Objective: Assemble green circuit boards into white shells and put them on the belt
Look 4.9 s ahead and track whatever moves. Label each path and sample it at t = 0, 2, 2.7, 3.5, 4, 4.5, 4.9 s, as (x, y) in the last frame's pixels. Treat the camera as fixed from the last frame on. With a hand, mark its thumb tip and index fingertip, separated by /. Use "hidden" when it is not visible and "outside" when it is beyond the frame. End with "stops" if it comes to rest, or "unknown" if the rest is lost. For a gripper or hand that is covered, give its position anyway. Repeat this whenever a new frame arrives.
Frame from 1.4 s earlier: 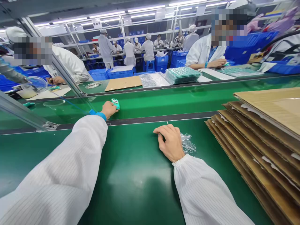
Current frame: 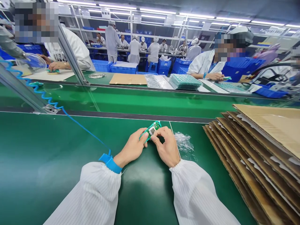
green circuit board in teal housing: (151, 130) hidden (136, 121) (144, 121) (148, 127) stops
white plastic shell: hidden (191, 144) (152, 145) (154, 129) (152, 130) stops
right hand: (151, 134)/(153, 138) (187, 131)/(190, 138) (146, 135)/(151, 126) (154, 125)/(153, 125) (153, 128)/(151, 128) stops

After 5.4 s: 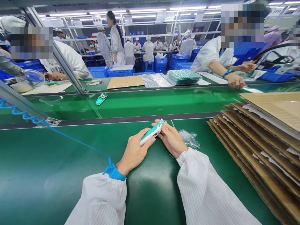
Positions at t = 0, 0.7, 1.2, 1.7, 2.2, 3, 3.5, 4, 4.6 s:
green circuit board in teal housing: (151, 131) (152, 131) (150, 134) (154, 135) (153, 126) (139, 122) (138, 110) (136, 98) (136, 98)
white plastic shell: (151, 135) (152, 134) (149, 136) (149, 136) (150, 129) (136, 124) (136, 110) (136, 98) (136, 98)
green circuit board in teal housing: (101, 99) (101, 99) (101, 99) (101, 99) (101, 99) (101, 99) (101, 99) (130, 107) (176, 119)
left hand: (153, 137)/(153, 129) (152, 136)/(153, 131) (151, 132)/(153, 142) (152, 132)/(153, 143) (152, 133)/(152, 129) (137, 123)/(136, 123) unknown
right hand: (163, 120)/(155, 122) (161, 122)/(155, 124) (158, 124)/(151, 127) (157, 127)/(152, 120) (150, 131)/(145, 128) (152, 132)/(155, 123) (153, 133)/(153, 126) (155, 133)/(154, 126) (160, 122)/(161, 119)

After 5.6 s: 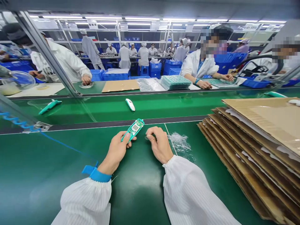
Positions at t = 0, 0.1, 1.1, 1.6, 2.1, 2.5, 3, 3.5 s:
green circuit board in teal housing: (134, 130) (132, 127) (139, 132) (146, 136) (111, 137) (119, 133) (142, 132) (142, 131)
white plastic shell: hidden hidden hidden outside (217, 145) (142, 138) (147, 135) (146, 135)
right hand: (149, 133)/(149, 138) (156, 130)/(155, 133) outside outside (214, 140)/(213, 142) (144, 130)/(143, 132) (146, 134)/(146, 128) (146, 133)/(148, 126)

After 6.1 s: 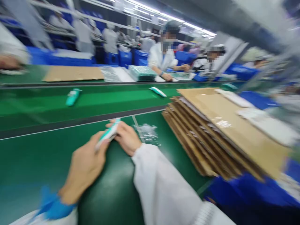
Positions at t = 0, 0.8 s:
green circuit board in teal housing: (108, 133) (100, 137)
white plastic shell: (108, 137) (98, 138)
left hand: (102, 142)/(104, 133) (107, 141)/(104, 151)
right hand: (109, 124)/(109, 123) (108, 126)/(103, 131)

